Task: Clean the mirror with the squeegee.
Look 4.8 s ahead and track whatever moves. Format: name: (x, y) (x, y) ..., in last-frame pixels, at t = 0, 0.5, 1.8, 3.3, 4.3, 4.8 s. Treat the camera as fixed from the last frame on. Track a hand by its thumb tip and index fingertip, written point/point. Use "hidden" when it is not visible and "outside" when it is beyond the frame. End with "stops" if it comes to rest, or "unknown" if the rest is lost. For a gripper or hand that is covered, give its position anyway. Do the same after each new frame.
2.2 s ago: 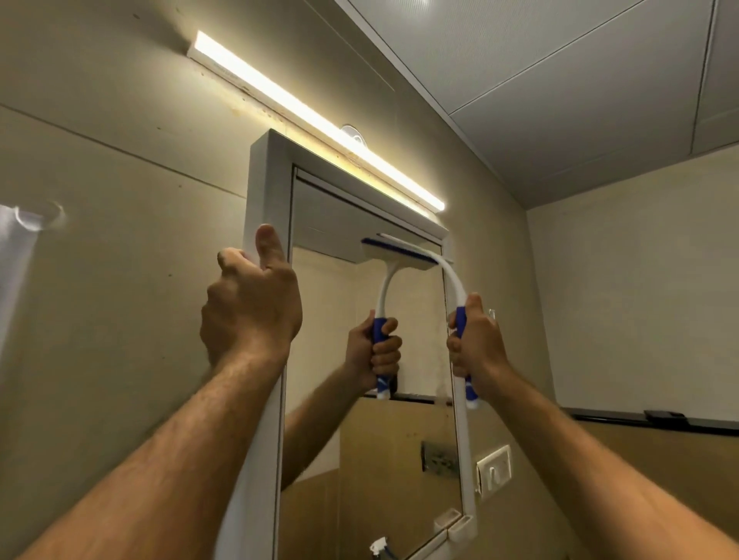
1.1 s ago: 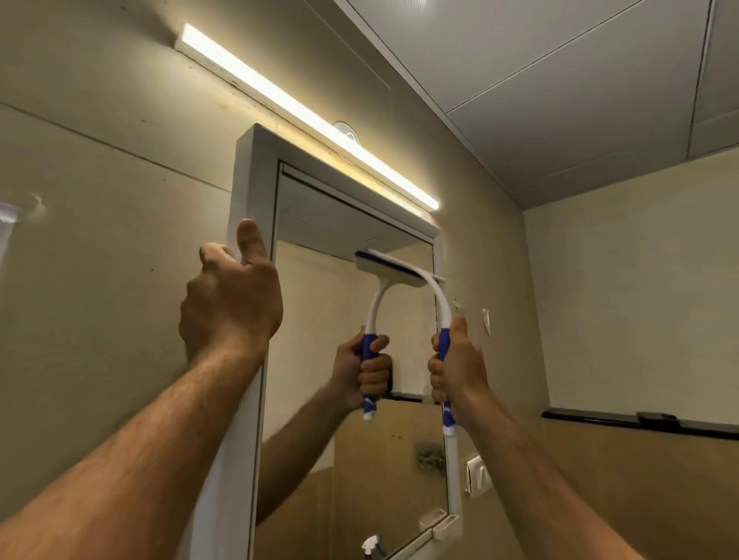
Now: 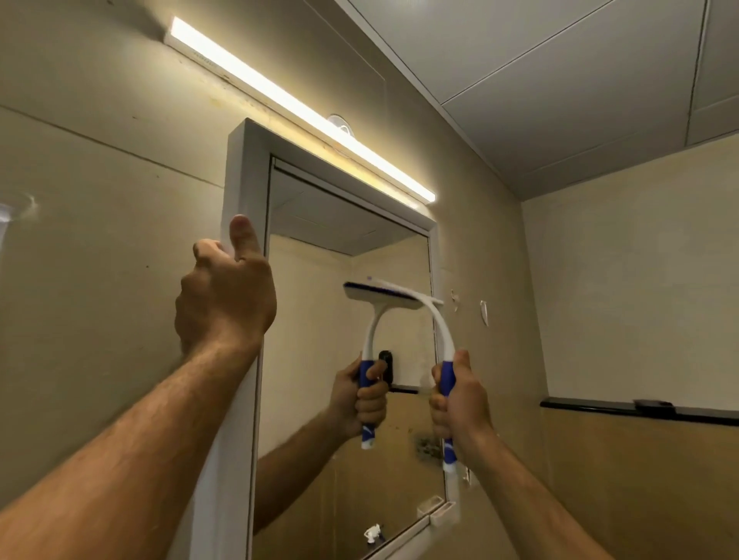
white and blue squeegee: (448, 350) (446, 387) (446, 386) (446, 307) (444, 312) (444, 299)
left hand: (376, 361)/(381, 381) (380, 390)/(385, 413) (233, 275)/(222, 297) (383, 324)/(376, 346) (377, 327)/(382, 349) (371, 320)/(376, 341)
right hand: (459, 348)/(432, 383) (457, 384)/(432, 420) (458, 382)/(432, 417) (457, 304)/(437, 341) (455, 310)/(432, 347) (455, 296)/(434, 332)

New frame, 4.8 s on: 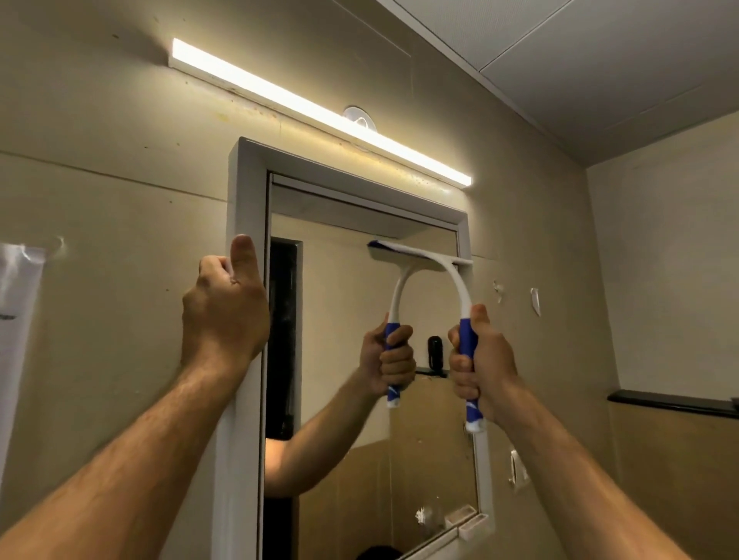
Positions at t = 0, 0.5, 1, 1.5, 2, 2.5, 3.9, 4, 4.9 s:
white and blue squeegee: (465, 307) (469, 344) (481, 397) (489, 439) (485, 494) (490, 520) (480, 497) (483, 534) (490, 537)
left hand: (394, 325)/(398, 348) (399, 355)/(400, 381) (407, 400)/(388, 416) (244, 316)/(254, 362) (228, 357)/(235, 390) (236, 368)/(240, 400) (240, 492)/(230, 539) (239, 498)/(232, 540) (221, 506)/(234, 526)
right hand: (478, 304)/(455, 344) (481, 340)/(456, 384) (494, 394)/(471, 438) (502, 439)/(475, 484) (499, 491)/(467, 536) (504, 519)/outside (493, 493)/(463, 535) (495, 533)/outside (501, 533)/outside

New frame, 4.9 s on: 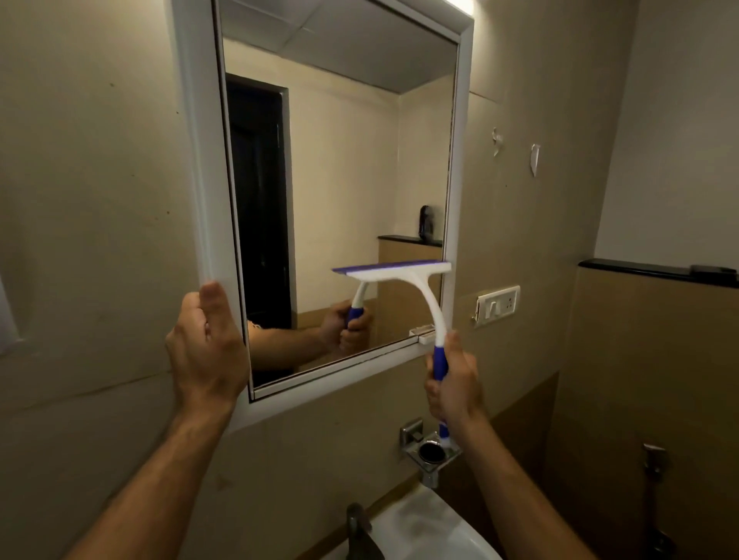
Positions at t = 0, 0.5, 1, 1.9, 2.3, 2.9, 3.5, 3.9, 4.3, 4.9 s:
white and blue squeegee: (441, 334) (429, 358) (437, 308) (452, 110) (458, 128) (459, 109) (449, 244) (444, 327) (452, 243) (443, 287)
left hand: (202, 284)/(222, 312) (187, 257)/(212, 267) (166, 92)/(176, 130) (388, 130)/(379, 156) (378, 145)/(368, 150) (373, 133)/(367, 136) (368, 228)/(352, 250) (306, 298)/(288, 341) (375, 255)/(350, 247) (196, 277)/(223, 311)
right hand: (451, 330)/(425, 362) (441, 356)/(415, 383) (450, 302)/(421, 333) (469, 103)/(433, 146) (474, 121)/(441, 168) (475, 107)/(440, 152) (464, 239)/(437, 280) (455, 325)/(425, 358) (463, 253)/(435, 272) (456, 297)/(419, 308)

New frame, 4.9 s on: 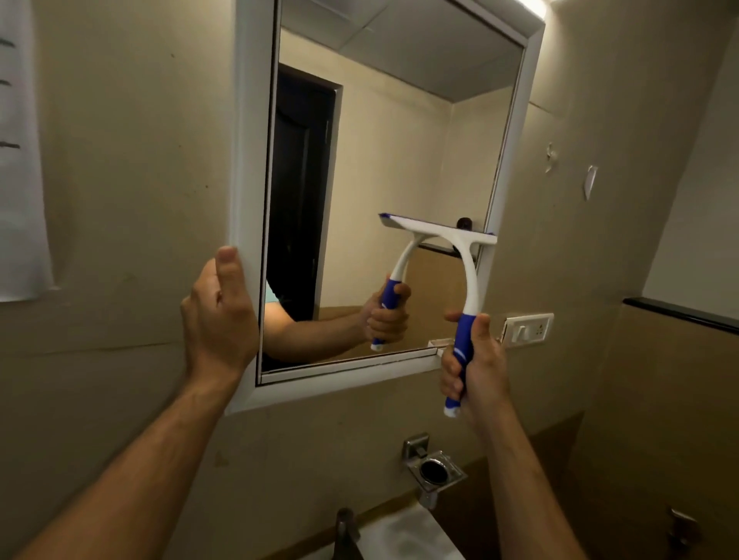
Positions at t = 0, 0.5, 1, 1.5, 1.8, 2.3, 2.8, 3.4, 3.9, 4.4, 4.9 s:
white and blue squeegee: (472, 300) (467, 326) (467, 383) (452, 421) (451, 389) (384, 351) (377, 336) (377, 400) (370, 436) (369, 430) (368, 444)
left hand: (222, 251)/(244, 290) (221, 252)/(246, 279) (222, 255)/(246, 282) (220, 256)/(246, 285) (219, 256)/(247, 285) stops
right hand: (485, 313)/(443, 318) (478, 343)/(441, 359) (477, 396)/(443, 415) (463, 433)/(435, 460) (462, 404)/(428, 426) (392, 377)/(359, 378) (382, 362)/(349, 372) (383, 425)/(352, 438) (378, 460)/(350, 475) (375, 452)/(344, 465) (375, 470)/(349, 483)

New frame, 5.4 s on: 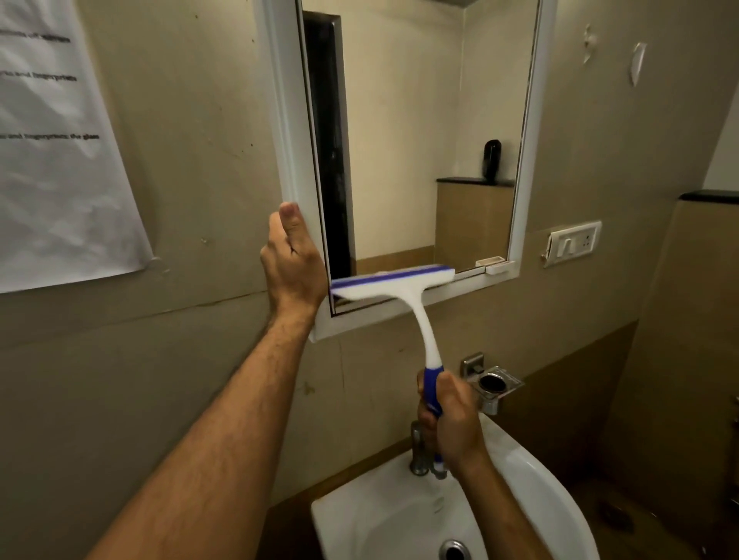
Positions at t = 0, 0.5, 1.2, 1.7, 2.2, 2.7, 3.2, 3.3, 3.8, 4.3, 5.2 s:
white and blue squeegee: (432, 353) (432, 334) outside (428, 172) (432, 83) outside (516, 93) (532, 68) (520, 146) (519, 182) (511, 288)
left hand: (283, 205)/(308, 222) (287, 206)/(310, 221) (287, 205)/(313, 223) (285, 209)/(310, 230) (288, 205)/(314, 230) (265, 72)/(287, 110) (261, 91)/(268, 99) (256, 86)/(271, 109) (414, 174)/(384, 177) (261, 96)/(269, 108) (276, 241)/(297, 255)
right hand: (438, 371)/(417, 386) (442, 350)/(414, 369) (439, 8)/(402, 42) (435, 191)/(408, 213) (440, 102)/(411, 135) (508, 17)/(465, 56) (527, 107)/(496, 138) (543, 85)/(508, 117) (526, 160)/(496, 188) (526, 197)/(496, 220) (520, 302)/(494, 319)

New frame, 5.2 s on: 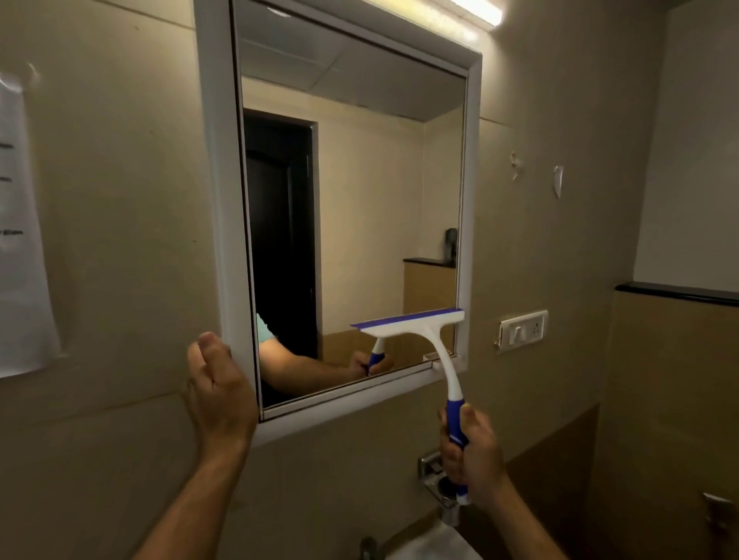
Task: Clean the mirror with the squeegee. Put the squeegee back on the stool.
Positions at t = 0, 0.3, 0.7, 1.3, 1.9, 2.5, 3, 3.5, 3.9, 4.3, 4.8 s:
white and blue squeegee: (454, 387) (453, 367) (449, 378) (390, 357) (371, 454) (372, 487) outside outside outside outside outside
left hand: (200, 340)/(226, 352) (201, 371)/(225, 377) (208, 381)/(227, 385) (213, 400)/(228, 410) (130, 502)/(148, 469) outside outside unknown
right hand: (463, 403)/(439, 420) (463, 381)/(439, 399) (460, 395)/(434, 415) (400, 376)/(371, 402) (385, 473)/(356, 509) (389, 507)/(364, 544) outside outside outside outside outside

